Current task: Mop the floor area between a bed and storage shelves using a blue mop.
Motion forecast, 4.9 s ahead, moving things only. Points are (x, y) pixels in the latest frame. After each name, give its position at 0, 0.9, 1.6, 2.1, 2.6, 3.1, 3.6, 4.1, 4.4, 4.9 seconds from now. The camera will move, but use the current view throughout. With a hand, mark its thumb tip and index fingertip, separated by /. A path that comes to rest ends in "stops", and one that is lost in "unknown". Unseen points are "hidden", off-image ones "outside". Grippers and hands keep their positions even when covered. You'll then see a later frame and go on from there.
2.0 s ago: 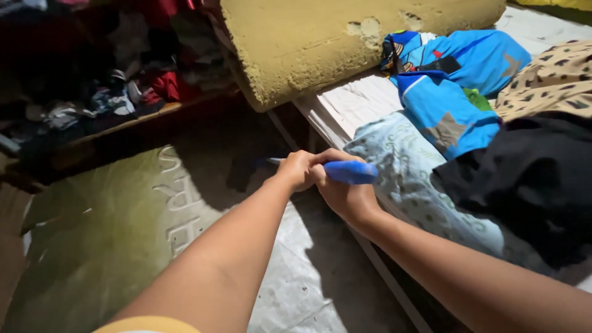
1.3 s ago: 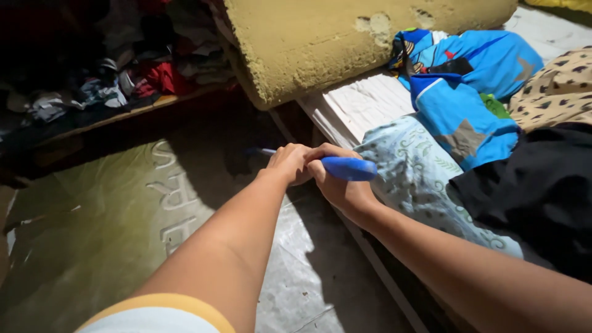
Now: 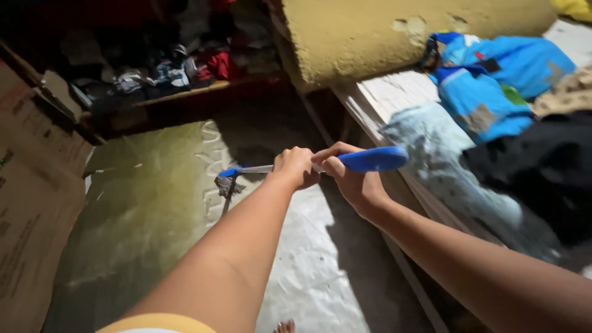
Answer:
blue-handled mop with gray string head: (316, 166) (251, 127) (285, 177) (317, 196) (267, 193) (265, 210) outside outside (355, 312) (261, 268)
left hand: (315, 171)/(310, 167) (260, 132)/(260, 133) (279, 184)/(283, 176) (310, 203)/(309, 188) (275, 195)/(275, 185) (272, 212)/(273, 204) outside/(358, 314) outside/(387, 319) (350, 303)/(340, 278) (269, 255)/(270, 249)
right hand: (327, 160)/(318, 160) (251, 122)/(246, 122) (287, 180)/(283, 181) (335, 184)/(325, 191) (269, 192)/(263, 196) (262, 227)/(257, 228) outside outside outside (268, 295)/(259, 290)

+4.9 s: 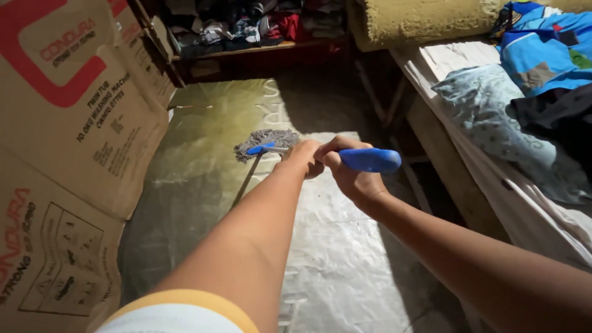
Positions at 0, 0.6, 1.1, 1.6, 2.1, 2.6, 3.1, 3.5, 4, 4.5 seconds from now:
blue-handled mop with gray string head: (317, 156) (352, 206) (390, 290) (298, 217) (222, 183) (240, 248) (277, 278) (213, 243) (174, 143) (169, 165)
left hand: (321, 158)/(321, 156) (353, 211)/(343, 194) (366, 278)/(368, 254) (290, 221)/(291, 205) (232, 186)/(232, 178) (244, 243)/(246, 221) (269, 268)/(269, 246) (212, 241)/(218, 226) (187, 149)/(187, 147) (187, 168)/(182, 161)
right hand: (326, 157)/(319, 156) (373, 221)/(360, 219) (446, 322)/(424, 322) (313, 228)/(299, 228) (210, 189)/(211, 191) (232, 284)/(230, 283) (295, 309)/(278, 312) (211, 260)/(203, 260) (157, 123)/(153, 130) (156, 158)/(152, 164)

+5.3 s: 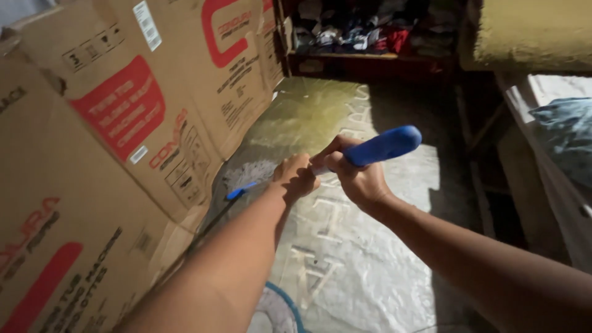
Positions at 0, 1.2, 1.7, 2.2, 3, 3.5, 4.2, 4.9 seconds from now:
blue-handled mop with gray string head: (319, 168) (272, 169) (339, 256) (393, 319) (258, 190) (280, 216) outside (419, 289)
left hand: (313, 175)/(313, 168) (284, 167)/(278, 168) (335, 248)/(334, 240) (373, 302)/(372, 291) (271, 188)/(270, 188) (294, 213)/(291, 212) outside/(444, 328) (419, 274)/(418, 271)
right hand: (331, 158)/(321, 162) (269, 168)/(265, 170) (361, 284)/(351, 284) outside (256, 195)/(249, 194) (281, 234)/(273, 234) outside (453, 332)/(447, 329)

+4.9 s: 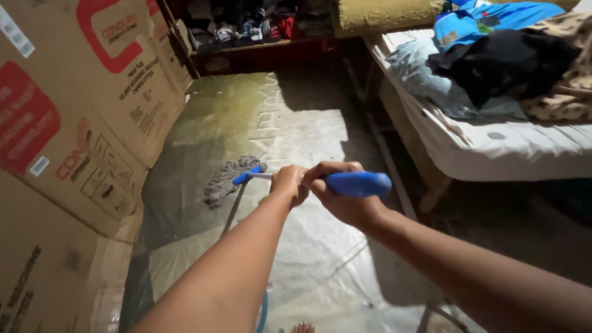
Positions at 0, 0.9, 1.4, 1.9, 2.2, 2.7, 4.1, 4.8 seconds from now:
blue-handled mop with gray string head: (302, 179) (287, 136) (360, 167) (346, 163) (324, 147) (303, 110) (379, 144) (338, 97)
left hand: (311, 180)/(313, 180) (294, 144)/(296, 140) (356, 174)/(364, 165) (348, 167)/(352, 162) (331, 153)/(333, 154) (310, 115)/(310, 118) (386, 159)/(387, 151) (346, 118)/(345, 113)
right hand: (310, 180)/(307, 181) (287, 125)/(281, 127) (375, 162)/(365, 162) (351, 157)/(347, 157) (326, 142)/(323, 141) (302, 99)/(300, 99) (388, 134)/(384, 135) (338, 82)/(337, 79)

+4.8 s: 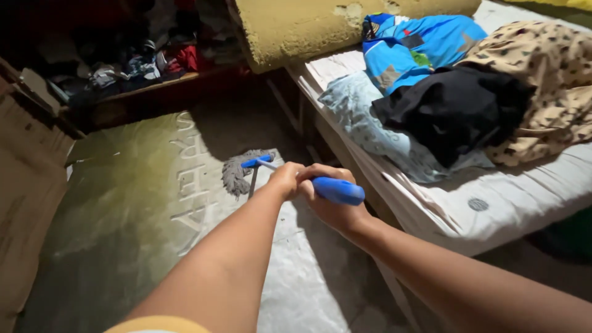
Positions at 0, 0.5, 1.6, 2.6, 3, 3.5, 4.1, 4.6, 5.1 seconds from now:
blue-handled mop with gray string head: (299, 179) (306, 165) (423, 241) (329, 175) (401, 265) outside (396, 301) (392, 252) outside
left hand: (311, 189)/(308, 179) (317, 177)/(314, 168) (414, 244)/(411, 227) (340, 187)/(337, 176) (409, 261)/(405, 246) outside (396, 294)/(407, 275) (403, 249)/(400, 232) outside
right hand: (303, 183)/(299, 178) (312, 167)/(306, 162) (458, 260)/(446, 260) (337, 181)/(332, 178) (428, 303)/(418, 293) outside outside (393, 256)/(396, 269) outside

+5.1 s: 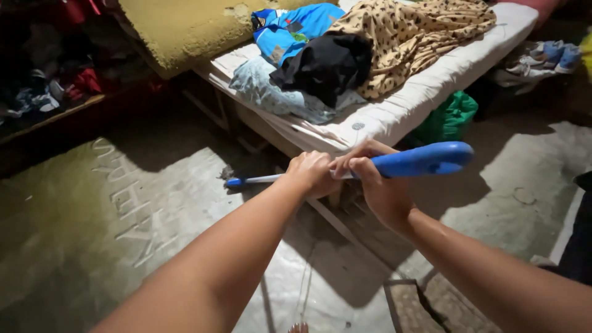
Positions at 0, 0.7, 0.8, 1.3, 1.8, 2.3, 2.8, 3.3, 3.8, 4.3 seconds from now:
blue-handled mop with gray string head: (339, 172) (282, 163) (276, 151) (269, 127) (313, 154) (336, 176) (234, 158) (208, 147) (276, 134) (280, 156)
left hand: (336, 178)/(326, 172) (291, 175)/(286, 170) (286, 163)/(284, 159) (277, 138)/(274, 136) (310, 166)/(303, 161) (327, 188)/(316, 179) (244, 164)/(241, 160) (216, 150)/(212, 156) (270, 146)/(263, 145) (275, 168)/(268, 164)
right hand: (354, 158)/(347, 169) (286, 159)/(281, 159) (280, 147)/(276, 147) (268, 120)/(266, 121) (329, 144)/(322, 150) (364, 166)/(358, 172) (242, 150)/(241, 153) (214, 137)/(210, 140) (292, 112)/(286, 122) (298, 139)/(294, 146)

